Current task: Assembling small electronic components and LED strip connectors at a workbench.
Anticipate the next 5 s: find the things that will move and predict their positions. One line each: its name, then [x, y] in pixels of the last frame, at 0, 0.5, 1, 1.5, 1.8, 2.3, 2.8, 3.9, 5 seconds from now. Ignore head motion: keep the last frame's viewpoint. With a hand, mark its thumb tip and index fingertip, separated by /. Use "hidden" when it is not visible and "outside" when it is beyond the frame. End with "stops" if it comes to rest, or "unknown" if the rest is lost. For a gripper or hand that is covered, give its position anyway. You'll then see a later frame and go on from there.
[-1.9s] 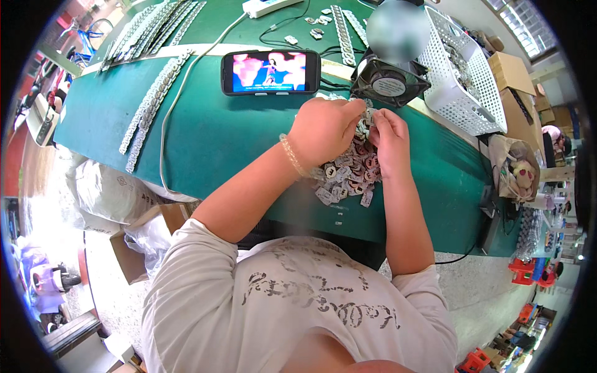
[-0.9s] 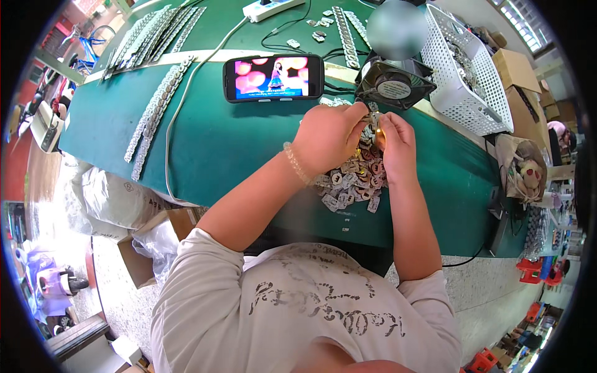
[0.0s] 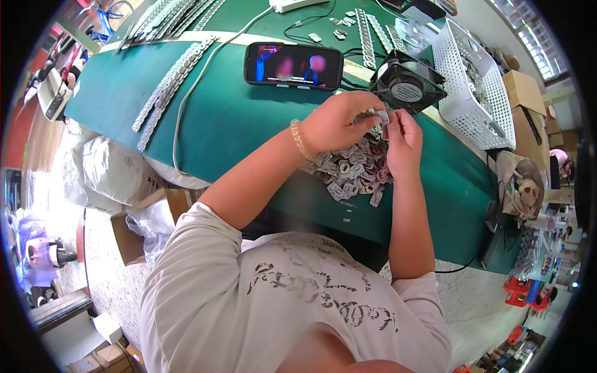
strip of small white LED circuit boards: [379, 116] [383, 128] [383, 124] [381, 127] [380, 128] [382, 130] [387, 122] stops
left hand: [375, 120]/[381, 109] [382, 132]/[385, 128] [377, 127]/[380, 121] [378, 131]/[380, 122] [379, 133]/[380, 127] [380, 139]/[378, 129] [376, 128]/[374, 117] stops
right hand: [388, 114]/[386, 125] [396, 120]/[392, 134] [399, 120]/[397, 127] [388, 124]/[389, 129] [388, 126]/[387, 130] [394, 122]/[388, 135] [398, 119]/[396, 124] [394, 116]/[387, 126] [396, 115]/[389, 123]

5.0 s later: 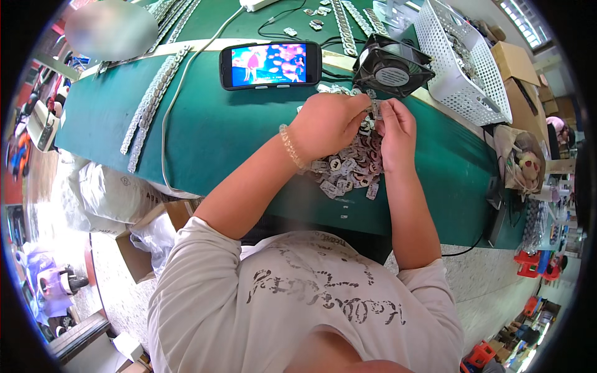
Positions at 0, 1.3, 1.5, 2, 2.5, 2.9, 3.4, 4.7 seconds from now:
left hand: [362, 116]/[362, 107] [367, 120]/[367, 111] [364, 122]/[363, 111] [365, 125]/[365, 116] [368, 122]/[364, 123] [368, 125]/[363, 131] [361, 119]/[362, 108] [365, 116]/[360, 111]
right hand: [382, 101]/[376, 111] [409, 98]/[401, 111] [377, 109]/[376, 115] [374, 113]/[376, 119] [377, 112]/[377, 121] [382, 108]/[376, 124] [378, 103]/[376, 118] [378, 103]/[379, 119]

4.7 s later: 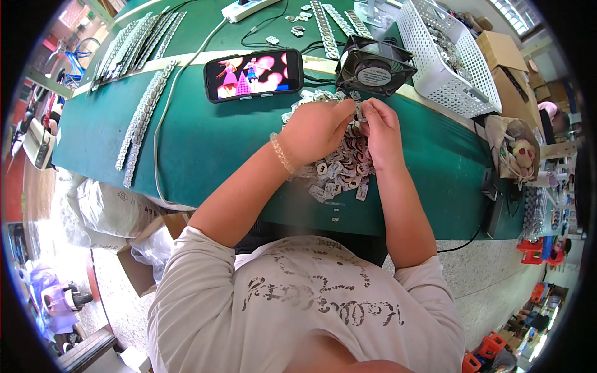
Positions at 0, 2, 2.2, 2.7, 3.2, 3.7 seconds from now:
strip of small white LED circuit boards: [359, 112] [350, 121] [351, 119] [356, 120] [359, 109] [357, 112]
left hand: [349, 119]/[344, 113] [351, 127]/[351, 122] [350, 120]/[351, 121] [349, 117]/[351, 124] [348, 110]/[346, 106] [346, 119]/[348, 108]
right hand: [362, 104]/[364, 120] [356, 115]/[355, 124] [355, 116]/[355, 123] [367, 107]/[367, 127] [372, 101]/[365, 113] [364, 103]/[358, 117]

